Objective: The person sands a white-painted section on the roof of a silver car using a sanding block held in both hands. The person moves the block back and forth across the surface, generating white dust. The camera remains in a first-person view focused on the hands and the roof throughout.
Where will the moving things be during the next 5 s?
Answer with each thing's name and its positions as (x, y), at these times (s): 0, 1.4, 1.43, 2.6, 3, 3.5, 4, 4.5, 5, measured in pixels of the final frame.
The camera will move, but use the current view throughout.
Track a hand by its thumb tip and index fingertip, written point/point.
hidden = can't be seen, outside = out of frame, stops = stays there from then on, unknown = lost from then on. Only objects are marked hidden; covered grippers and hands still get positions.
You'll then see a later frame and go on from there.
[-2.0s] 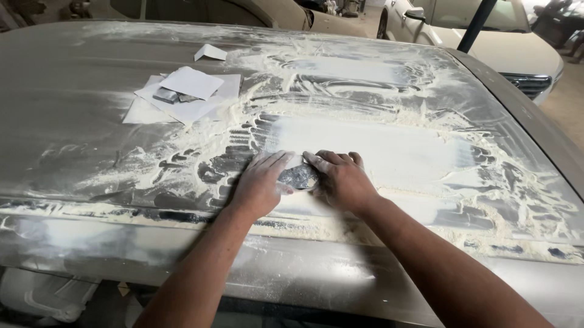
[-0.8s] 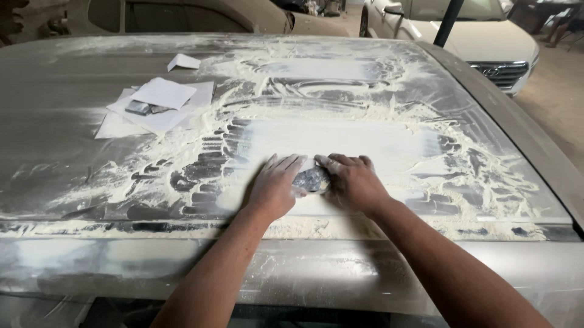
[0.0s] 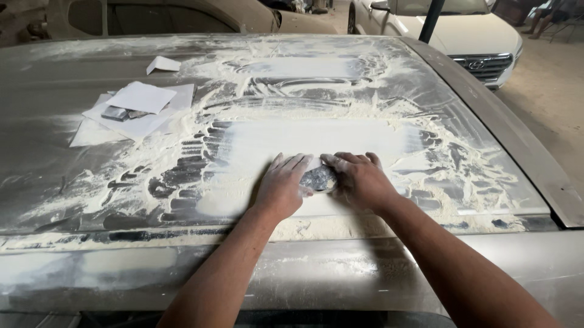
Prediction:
sanding block wrapped in white sandpaper: (318, 177) (360, 202) (362, 204) (368, 202) (367, 201) (448, 165) (576, 207) (554, 224) (422, 202)
left hand: (312, 197)/(310, 162) (352, 202)/(350, 166) (352, 204)/(351, 167) (358, 203)/(357, 168) (360, 206)/(357, 169) (276, 190)/(248, 164) (387, 227)/(343, 182) (430, 238)/(396, 186) (269, 207)/(237, 180)
right hand: (335, 202)/(326, 163) (368, 208)/(362, 169) (371, 209)/(364, 170) (377, 209)/(370, 166) (375, 213)/(369, 167) (464, 181)/(473, 155) outside outside/(573, 214) (446, 212)/(439, 187)

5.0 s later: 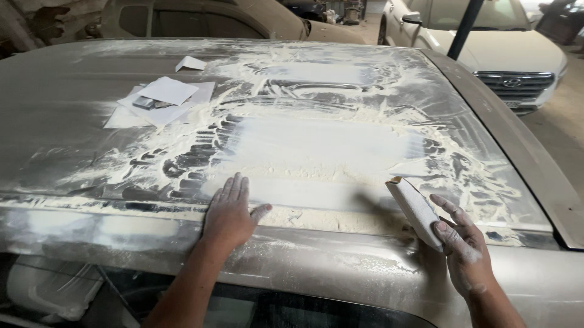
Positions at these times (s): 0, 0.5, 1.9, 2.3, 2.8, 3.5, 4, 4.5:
sanding block wrapped in white sandpaper: (417, 213) (324, 206) (249, 196) (250, 192) (262, 202) (297, 202) (313, 225) (322, 210)
left hand: (269, 204)/(242, 176) (299, 196)/(282, 171) (253, 180)/(244, 194) (252, 180)/(242, 194) (264, 186)/(255, 200) (301, 185)/(289, 197) (316, 194)/(305, 201) (325, 190)/(314, 201)
right hand: (439, 225)/(437, 201) (342, 227)/(348, 196) (256, 222)/(250, 202) (262, 223)/(253, 204) (267, 226)/(262, 209) (298, 232)/(293, 215) (310, 237)/(306, 217) (316, 236)/(315, 215)

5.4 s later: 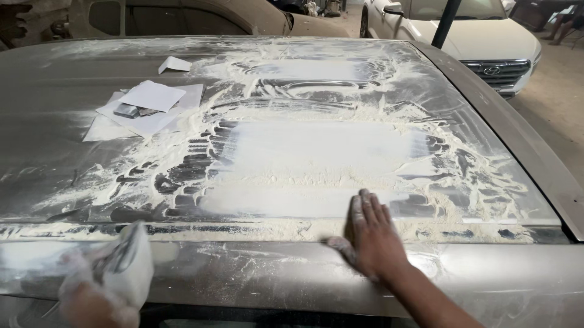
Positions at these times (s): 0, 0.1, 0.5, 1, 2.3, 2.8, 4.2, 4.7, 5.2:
sanding block wrapped in white sandpaper: (128, 266) (101, 294) (88, 314) (267, 200) (319, 204) (305, 197) (338, 203) (352, 207) (354, 224)
left hand: (64, 259)/(109, 249) outside/(50, 282) outside/(35, 296) (257, 174)/(256, 190) (329, 229)/(328, 207) (322, 201)/(313, 182) (340, 203)/(332, 202) (355, 203)/(346, 203) (365, 211)/(357, 208)
right hand: (328, 239)/(360, 197) (294, 243)/(325, 195) (192, 252)/(221, 195) (324, 246)/(343, 198) (439, 204)/(456, 198) (418, 199)/(437, 193) (420, 206)/(432, 200) (419, 206)/(431, 199) (416, 209)/(431, 200)

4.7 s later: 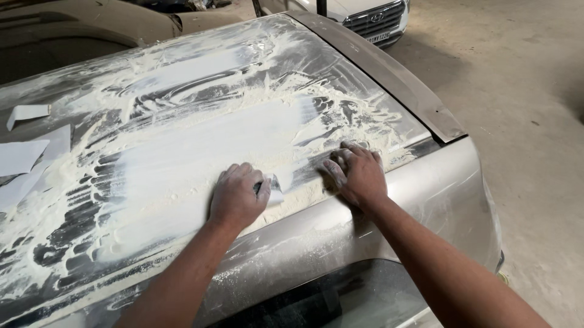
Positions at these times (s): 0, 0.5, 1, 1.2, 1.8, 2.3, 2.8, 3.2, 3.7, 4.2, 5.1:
sanding block wrapped in white sandpaper: (264, 191) (271, 206) (285, 185) (287, 182) (292, 179) (305, 169) (294, 181) (281, 190) (246, 199) outside (215, 210)
left hand: (265, 186)/(258, 189) (276, 190)/(269, 190) (288, 178)/(281, 182) (290, 175)/(282, 181) (295, 174)/(288, 178) (301, 165)/(294, 170) (295, 173)/(288, 177) (285, 176)/(279, 181) (242, 190)/(238, 197) outside/(43, 321) (210, 207)/(208, 211)
right hand: (325, 165)/(336, 154) (323, 169)/(336, 155) (323, 165)/(334, 155) (322, 165)/(333, 156) (324, 164)/(332, 158) (324, 164)/(332, 158) (324, 165)/(331, 160) (324, 164)/(330, 159) (308, 177)/(323, 150) (198, 247)/(229, 184) (281, 186)/(295, 162)

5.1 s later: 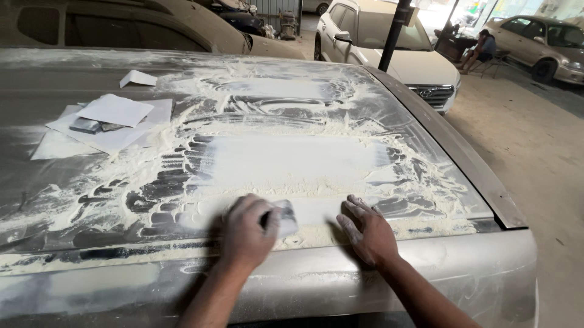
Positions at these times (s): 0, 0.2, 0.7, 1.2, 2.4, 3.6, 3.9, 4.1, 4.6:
sanding block wrapped in white sandpaper: (277, 219) (321, 214) (294, 213) (285, 215) (304, 208) (296, 207) (296, 207) (294, 208) (302, 211)
left hand: (275, 214)/(270, 216) (317, 205)/(318, 197) (255, 181)/(250, 174) (171, 220)/(159, 220) (188, 215)/(180, 217) (188, 215)/(178, 216) (188, 214)/(179, 216) (188, 214)/(179, 215) (190, 219)/(179, 220)
right hand: (338, 217)/(352, 199) (325, 200)/(328, 182) (300, 195)/(298, 194) (275, 229)/(278, 200) (299, 240)/(303, 198) (293, 225)/(297, 186) (287, 219)/(290, 183) (279, 202)/(286, 191) (291, 202)/(295, 200)

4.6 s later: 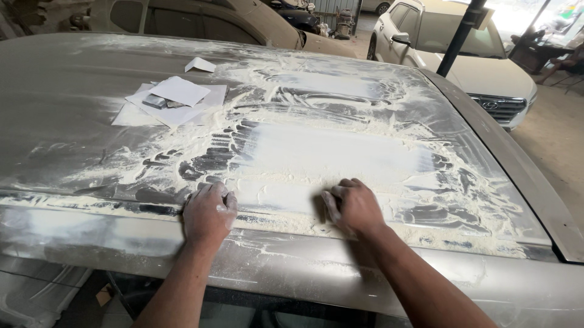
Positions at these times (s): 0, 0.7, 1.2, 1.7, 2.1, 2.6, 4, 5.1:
sanding block wrapped in white sandpaper: (338, 206) (347, 204) (350, 212) (349, 217) (371, 219) (371, 226) (358, 204) (366, 206)
right hand: (328, 195)/(333, 194) (338, 191)/(346, 189) (334, 221)/(348, 198) (338, 207)/(345, 201) (367, 206)/(371, 205) (360, 203)/(363, 203) (360, 207)/(363, 197) (369, 205)/(374, 202)

